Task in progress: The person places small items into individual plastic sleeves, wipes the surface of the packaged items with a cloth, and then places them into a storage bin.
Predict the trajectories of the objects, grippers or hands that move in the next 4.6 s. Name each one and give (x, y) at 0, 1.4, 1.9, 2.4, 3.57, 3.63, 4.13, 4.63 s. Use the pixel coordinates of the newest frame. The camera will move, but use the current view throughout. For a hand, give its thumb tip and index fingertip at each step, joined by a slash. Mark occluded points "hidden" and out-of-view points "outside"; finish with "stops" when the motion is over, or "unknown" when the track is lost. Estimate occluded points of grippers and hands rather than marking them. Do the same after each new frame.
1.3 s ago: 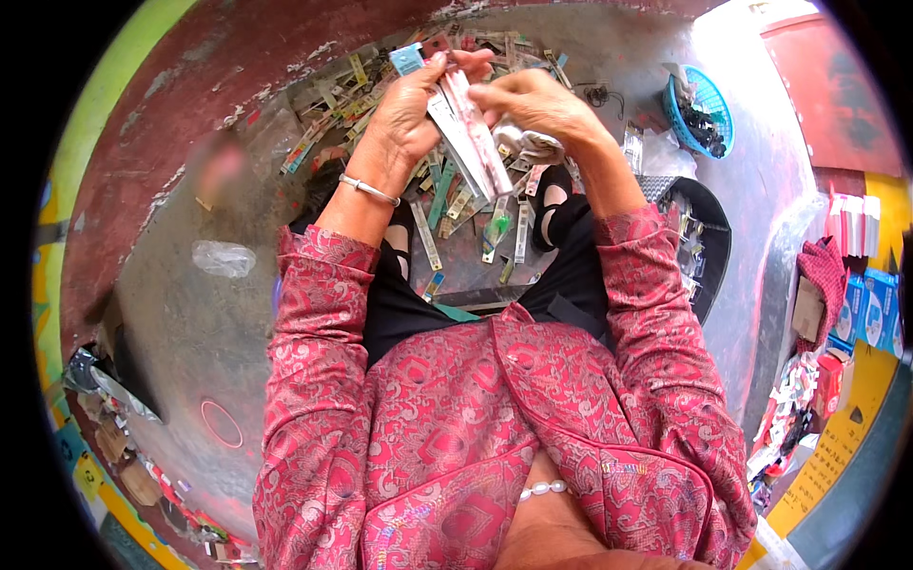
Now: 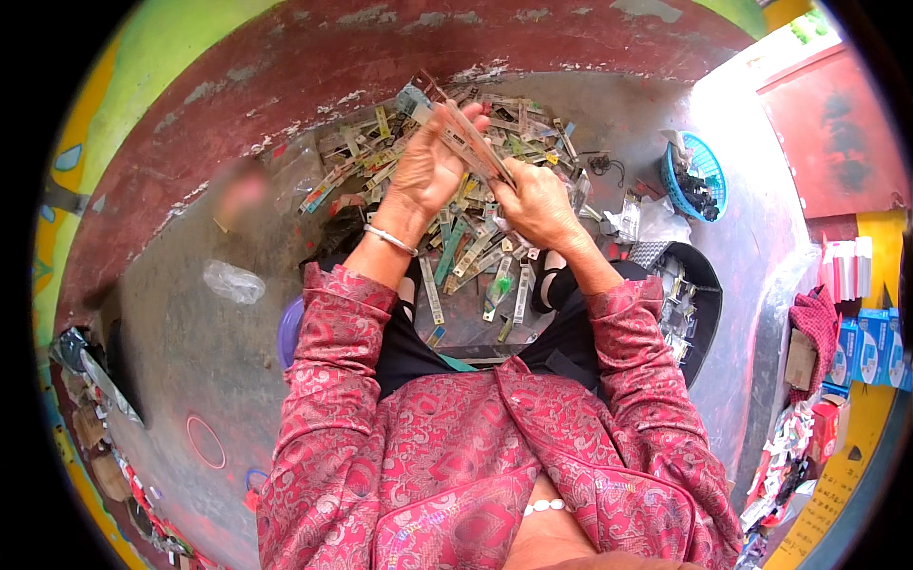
bundle of long white and blue refill packets: (459, 137) (499, 215) (492, 178) (449, 145) (491, 135) (492, 135) (492, 153) (493, 173)
crumpled grey-white cloth: hidden (508, 164) (526, 147) (557, 204) (527, 246) (527, 247) (528, 254) (562, 169)
left hand: (437, 109)/(461, 103) (524, 203)/(532, 185) (504, 164)/(510, 154) (450, 120)/(457, 113) (480, 139)/(508, 115) (478, 144)/(510, 115) (498, 160)/(519, 135) (498, 189)/(524, 172)
right hand: (491, 183)/(501, 180) (517, 123)/(522, 118) (544, 109)/(550, 116) (552, 143)/(546, 154) (499, 173)/(479, 191) (498, 174)/(479, 192) (494, 202)/(486, 224) (570, 139)/(570, 148)

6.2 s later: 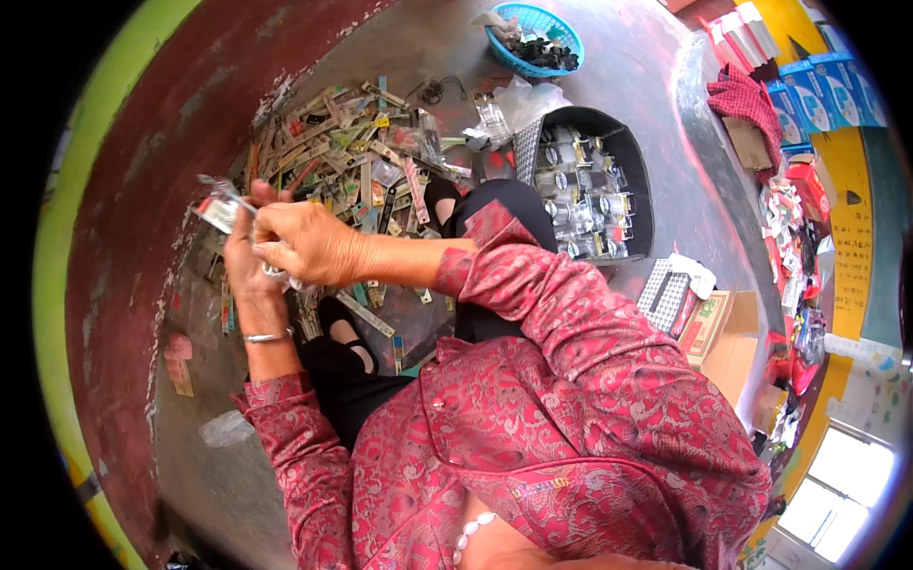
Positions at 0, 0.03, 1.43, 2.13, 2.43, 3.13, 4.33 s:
bundle of long white and blue refill packets: (240, 225) (245, 235) (200, 283) (222, 277) (238, 263) (261, 241) (256, 203)
crumpled grey-white cloth: (285, 274) (306, 281) (331, 191) (342, 220) stops
clear plastic bag: (531, 103) (531, 103) (531, 103) (531, 103) (537, 99) (523, 62) (306, 142)
left hand: (237, 205)/(249, 198) (228, 207)/(238, 200) (181, 247)/(183, 257) (200, 239)/(205, 243) (222, 234)/(229, 231) (253, 212)/(258, 214) (293, 201)/(279, 170)
right hand: (263, 252)/(271, 244) (265, 255)/(274, 248) (303, 178)/(301, 179) (339, 168)/(340, 172) (488, 94)/(493, 94) (546, 55)/(549, 49) (327, 56)/(309, 57)

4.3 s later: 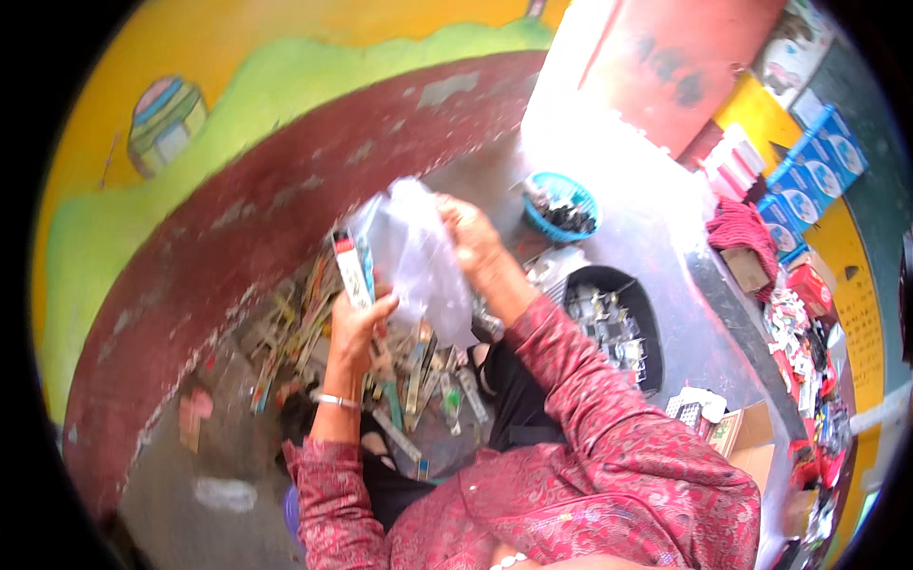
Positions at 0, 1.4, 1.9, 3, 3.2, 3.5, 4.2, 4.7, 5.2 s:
bundle of long white and blue refill packets: (359, 292) (335, 315) (320, 312) (364, 305) (358, 306) (335, 305) (345, 281) (398, 325) (410, 339)
clear plastic bag: (421, 256) (372, 283) (379, 329) (400, 300) (397, 293) (393, 278) (416, 289) (408, 291) (405, 295)
left hand: (393, 299)/(380, 275) (346, 291)/(343, 286) (327, 282)/(328, 279) (387, 288)/(382, 288) (381, 291)/(375, 289) (354, 294)/(350, 290) (379, 286)/(377, 278) (409, 318)/(426, 320) (420, 328)/(439, 336)
right hand: (435, 202)/(422, 198) (423, 245)/(403, 230) (428, 247)/(425, 217) (384, 258)/(386, 274) (399, 261)/(402, 265) (425, 234)/(430, 233) (420, 228)/(420, 232) (410, 226)/(408, 229) (411, 233)/(410, 238)

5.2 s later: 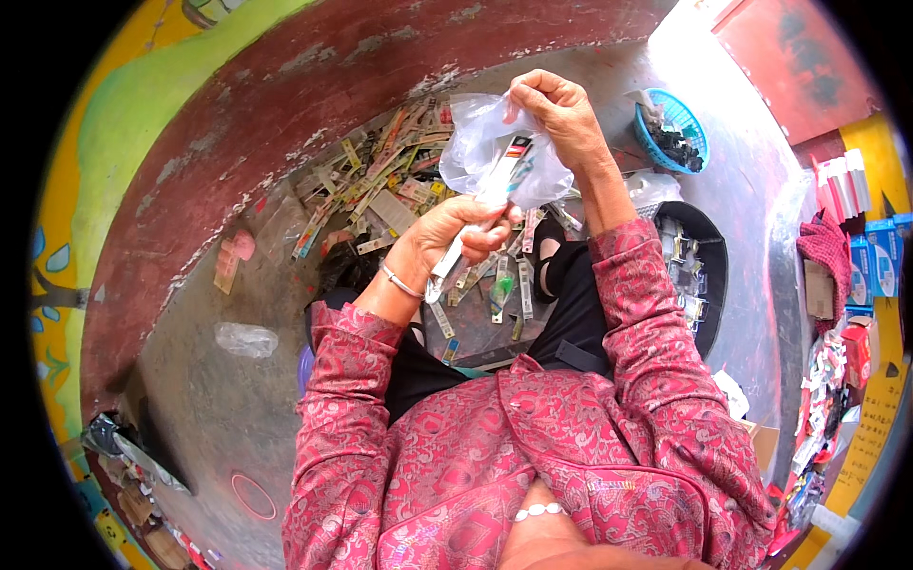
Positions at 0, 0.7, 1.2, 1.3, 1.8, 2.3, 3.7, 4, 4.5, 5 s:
bundle of long white and blue refill packets: (482, 211) (431, 177) (377, 145) (372, 144) (379, 136) (366, 117) (403, 130) (371, 139) (361, 139) (386, 136)
clear plastic bag: (499, 150) (477, 120) (412, 96) (398, 91) (378, 87) (369, 75) (391, 105) (381, 97) (355, 129) (386, 148)
left hand: (498, 202)/(517, 217) (431, 140)/(437, 140) (372, 110)/(379, 109) (364, 108)/(369, 103) (392, 99)/(379, 74) (397, 97)/(380, 74) (381, 97)/(406, 80) (356, 100)/(378, 84) (351, 115)/(366, 103) (365, 126)/(371, 117)
right hand: (515, 92)/(512, 97) (477, 133)/(478, 129) (503, 127)/(497, 96) (499, 124)/(498, 99) (467, 98)/(472, 117) (473, 122)/(522, 31) (490, 104)/(497, 56) (445, 173)/(445, 112) (452, 163)/(461, 167) (483, 141)/(475, 137)

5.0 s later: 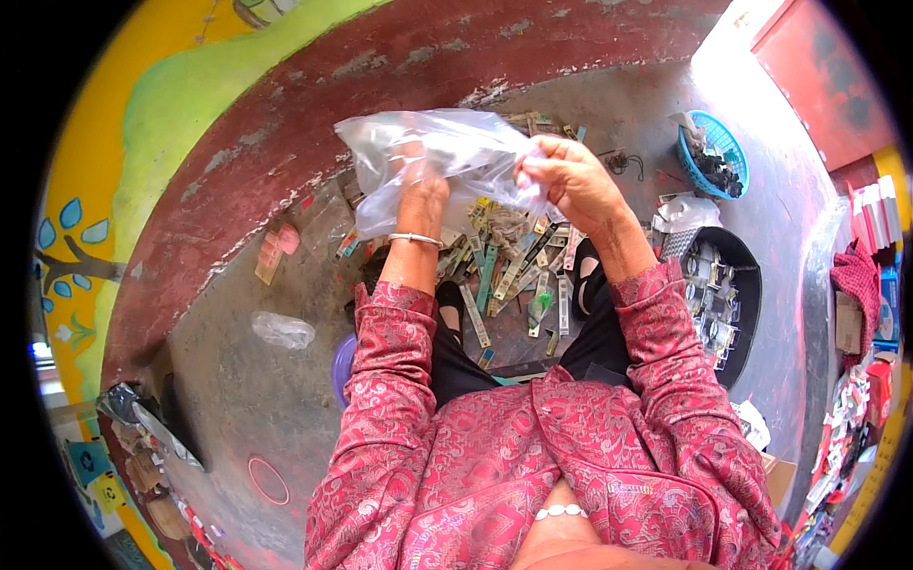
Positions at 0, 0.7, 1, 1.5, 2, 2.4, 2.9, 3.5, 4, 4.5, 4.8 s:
bundle of long white and blue refill packets: (435, 148) (465, 172) (486, 195) (571, 178) (623, 246) (616, 276) hidden hidden hidden hidden hidden
crumpled grey-white cloth: (502, 225) (502, 225) (502, 225) (502, 225) (502, 225) (502, 225) (502, 225) (502, 225) (510, 207) (519, 188) (547, 152)
clear plastic bag: (439, 164) (476, 176) (496, 189) (591, 180) (638, 234) (630, 257) (624, 250) (613, 240) stops
left hand: (415, 138)/(421, 129) (440, 146)/(448, 142) (467, 197)/(472, 199) (543, 159)/(547, 157) (650, 178)/(647, 179) (536, 212)/(534, 216) (543, 236)/(544, 233) (535, 304)/(540, 284) (504, 317)/(510, 296) (499, 317)/(500, 298) (492, 307)/(493, 287)
right hand: (530, 161)/(523, 157) (536, 144)/(537, 146) (549, 146)/(550, 152) (608, 193)/(615, 200) (622, 258)/(617, 261) (626, 291)/(623, 294) (624, 246)/(626, 240) (651, 160)/(650, 167) (513, 241)/(503, 228) (526, 183)/(516, 170) (555, 141)/(544, 141)

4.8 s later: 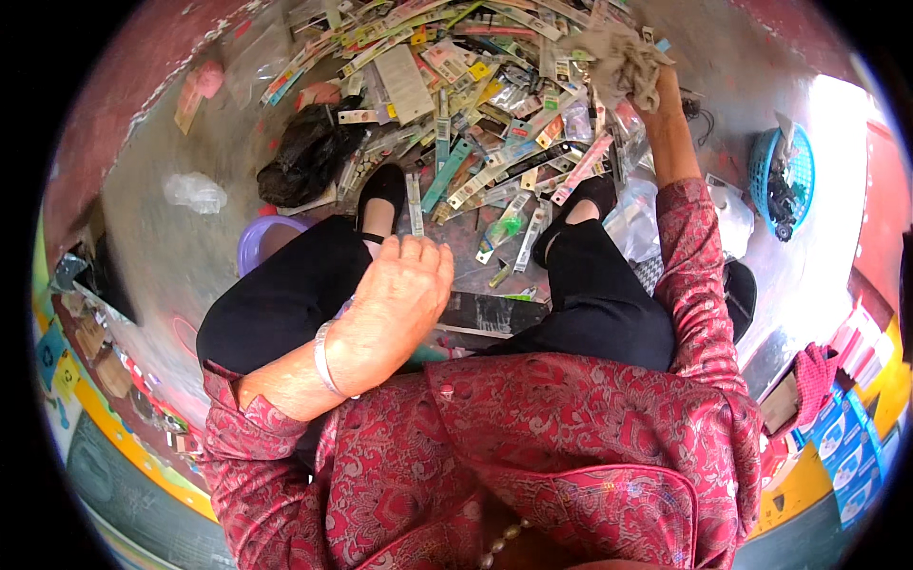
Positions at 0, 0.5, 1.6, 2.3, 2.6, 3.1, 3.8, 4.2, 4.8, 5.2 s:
crumpled grey-white cloth: (621, 60) (675, 146) (616, 115) stops
yellow-topped refill packet: hidden hidden hidden (524, 49) (473, 153) (437, 108) (359, 57) (448, 25) hidden hidden
black-labelled refill packet: hidden hidden hidden hidden hidden hidden hidden (569, 83) (414, 147) (421, 142)
left hand: (424, 283)/(437, 248) (427, 264)/(453, 221) (440, 271)/(454, 234) (432, 265)/(446, 232) (447, 199)/(468, 128) (406, 158)/(412, 141) (380, 92)/(314, 1) (426, 96)/(385, 8) (427, 163)/(424, 165) (431, 165)/(430, 163)
right hand: (636, 47)/(619, 36) (685, 118)/(669, 112) (481, 87)/(478, 77) (556, 56)/(548, 67) (508, 145)/(513, 141) (536, 84)/(527, 79) (539, 93)/(528, 82) (565, 50)/(566, 52) (467, 105)/(471, 91) (500, 118)/(509, 99)

